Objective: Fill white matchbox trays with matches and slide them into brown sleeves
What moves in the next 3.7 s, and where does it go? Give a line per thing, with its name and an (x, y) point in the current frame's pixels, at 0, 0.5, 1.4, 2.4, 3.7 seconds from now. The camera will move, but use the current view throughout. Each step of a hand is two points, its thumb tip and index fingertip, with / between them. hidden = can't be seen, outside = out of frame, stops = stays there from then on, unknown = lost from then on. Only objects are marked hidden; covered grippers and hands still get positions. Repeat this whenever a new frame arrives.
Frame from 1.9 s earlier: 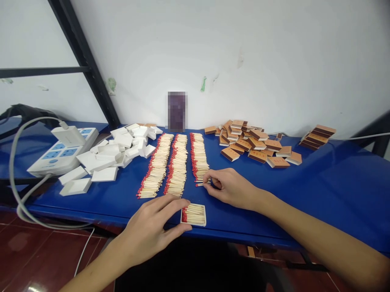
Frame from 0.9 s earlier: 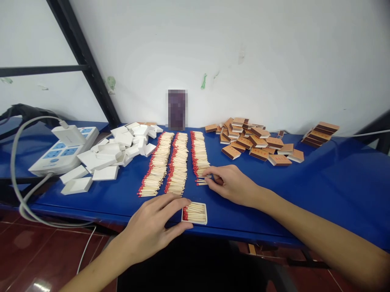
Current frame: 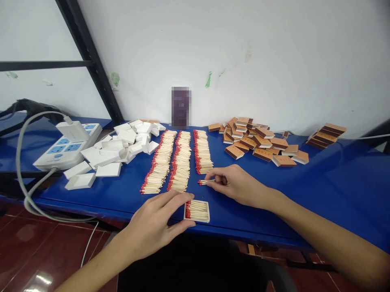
small bunch of matches: (204, 182) (207, 184) (196, 203) hidden hidden
right hand: (207, 183)/(207, 187) (211, 185)/(212, 187) (200, 201)/(204, 205) (201, 196)/(205, 198) (228, 231)/(221, 211)

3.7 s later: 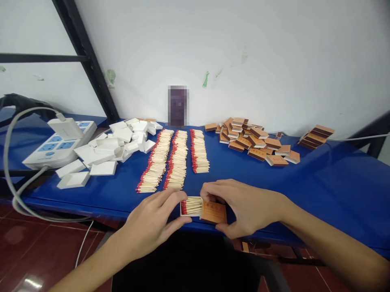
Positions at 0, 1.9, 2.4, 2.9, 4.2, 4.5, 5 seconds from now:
brown matchbox sleeve: (213, 213) (326, 127) (324, 127) (327, 125) (332, 126) stops
white matchbox tray: hidden hidden hidden hidden (134, 135) (159, 143) (210, 234)
right hand: (223, 228)/(215, 208) (321, 132)/(322, 131) (316, 135)/(316, 132) (319, 133)/(331, 131) (220, 158)/(220, 160) (213, 164)/(213, 166) (205, 169)/(200, 156)

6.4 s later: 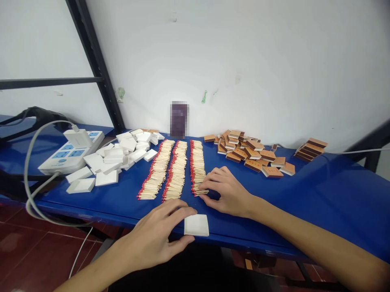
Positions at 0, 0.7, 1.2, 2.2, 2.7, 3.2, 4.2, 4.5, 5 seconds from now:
right hand: (202, 195)/(201, 194) (203, 191)/(205, 195) (208, 195)/(207, 198) (204, 198)/(205, 199) (208, 190)/(207, 192) (206, 192)/(206, 194) (208, 192)/(209, 196) (208, 194)/(209, 198) (204, 196)/(207, 199)

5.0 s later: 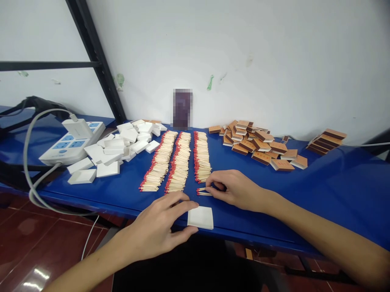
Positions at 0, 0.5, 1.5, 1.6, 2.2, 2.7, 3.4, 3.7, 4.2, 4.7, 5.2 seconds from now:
right hand: (208, 189)/(211, 191) (211, 181)/(209, 183) (208, 184)/(210, 188) (207, 187)/(209, 191) (208, 181)/(207, 183) (208, 183)/(207, 185) (208, 183)/(205, 182) (208, 182)/(205, 183) (209, 185)/(210, 190) (210, 179)/(207, 180) (210, 179)/(206, 181)

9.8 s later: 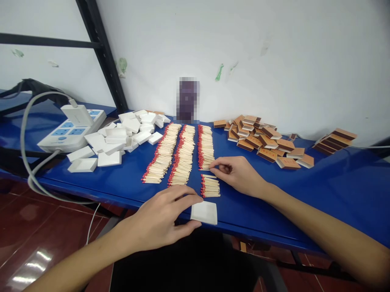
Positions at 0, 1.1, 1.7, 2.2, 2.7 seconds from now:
right hand: (211, 169)/(210, 172) (211, 197)/(209, 178) (212, 196)/(209, 177) (212, 196)/(210, 183) (212, 193)/(214, 187)

